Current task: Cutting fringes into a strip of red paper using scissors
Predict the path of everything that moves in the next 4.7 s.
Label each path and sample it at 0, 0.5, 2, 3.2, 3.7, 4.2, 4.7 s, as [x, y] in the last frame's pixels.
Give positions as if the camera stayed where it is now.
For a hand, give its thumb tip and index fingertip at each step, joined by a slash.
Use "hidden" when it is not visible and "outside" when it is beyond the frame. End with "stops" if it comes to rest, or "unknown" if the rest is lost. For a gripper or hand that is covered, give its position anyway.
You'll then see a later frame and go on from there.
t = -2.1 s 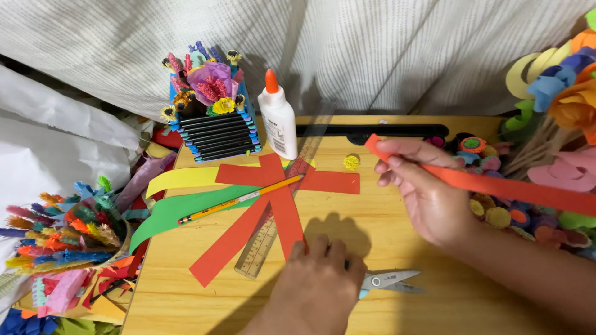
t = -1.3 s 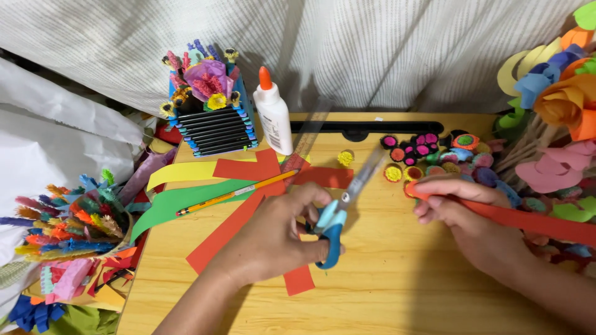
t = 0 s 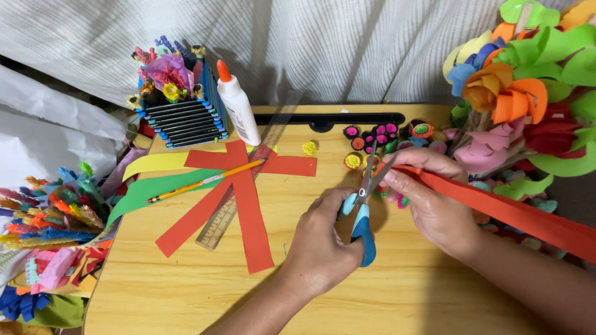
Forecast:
long folded red paper strip: [498, 207] [502, 202] [498, 207] [496, 219] [498, 213] [501, 209] [500, 207]
left hand: [359, 234]/[363, 200] [354, 240]/[364, 209] [364, 242]/[372, 208] [370, 243]/[370, 212] [364, 242]/[374, 210] [365, 242]/[374, 224] [371, 245]/[373, 221]
right hand: [387, 175]/[389, 164] [386, 180]/[395, 172] stops

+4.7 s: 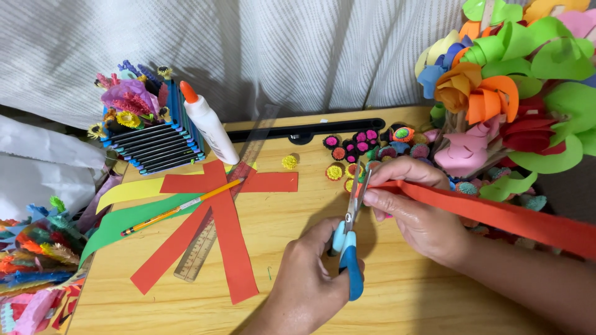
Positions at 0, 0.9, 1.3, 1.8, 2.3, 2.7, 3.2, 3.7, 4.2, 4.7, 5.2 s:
long folded red paper strip: [486, 213] [486, 207] [487, 207] [488, 208] [492, 205] [492, 204] [492, 204] [495, 205] [495, 205] [493, 210] [488, 211]

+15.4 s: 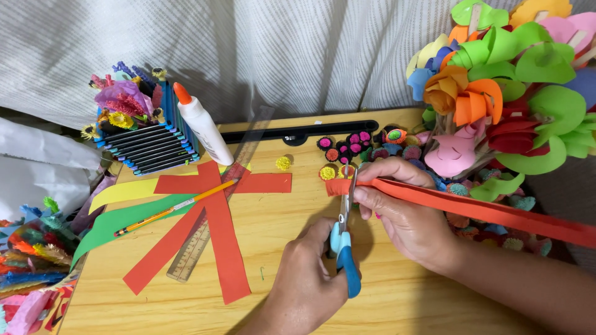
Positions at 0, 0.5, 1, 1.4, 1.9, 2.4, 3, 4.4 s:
long folded red paper strip: [462, 207] [460, 203] [458, 202] [456, 201] [456, 203] [456, 201] [449, 195] [447, 197]
left hand: [341, 265]/[348, 243] [341, 263]/[348, 242] [341, 262]/[344, 248] [342, 263]/[348, 245] [340, 258]/[340, 250] [339, 261]/[344, 245] [357, 265]/[358, 240] [348, 267]/[351, 247]

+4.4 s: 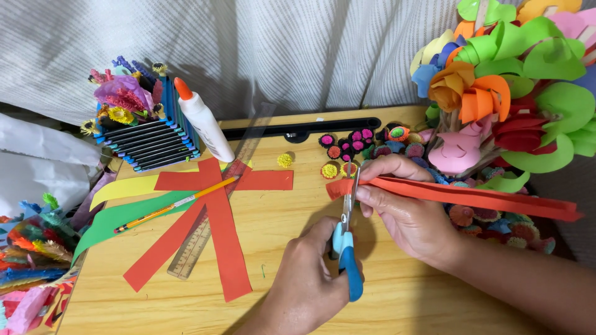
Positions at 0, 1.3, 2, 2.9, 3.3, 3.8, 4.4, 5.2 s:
blue-handled scissors: [345, 221] [344, 220] [346, 221] [345, 220] [345, 221] [344, 220] [336, 218] [313, 238]
long folded red paper strip: [452, 195] [454, 200] [455, 200] [453, 201] [452, 200] [452, 202] [457, 195] [434, 192]
left hand: [350, 265]/[353, 244] [348, 265]/[350, 246] [346, 260]/[350, 249] [347, 260]/[345, 253] [343, 263]/[345, 253] [347, 253]/[339, 256] [348, 264]/[346, 233] [286, 273]/[289, 227]
right hand: [360, 194]/[366, 180] [361, 194]/[365, 179] [360, 193]/[364, 177] [361, 193]/[365, 178] [360, 193]/[364, 176] [360, 192]/[364, 178] [367, 182]/[372, 169] [354, 189]/[352, 179]

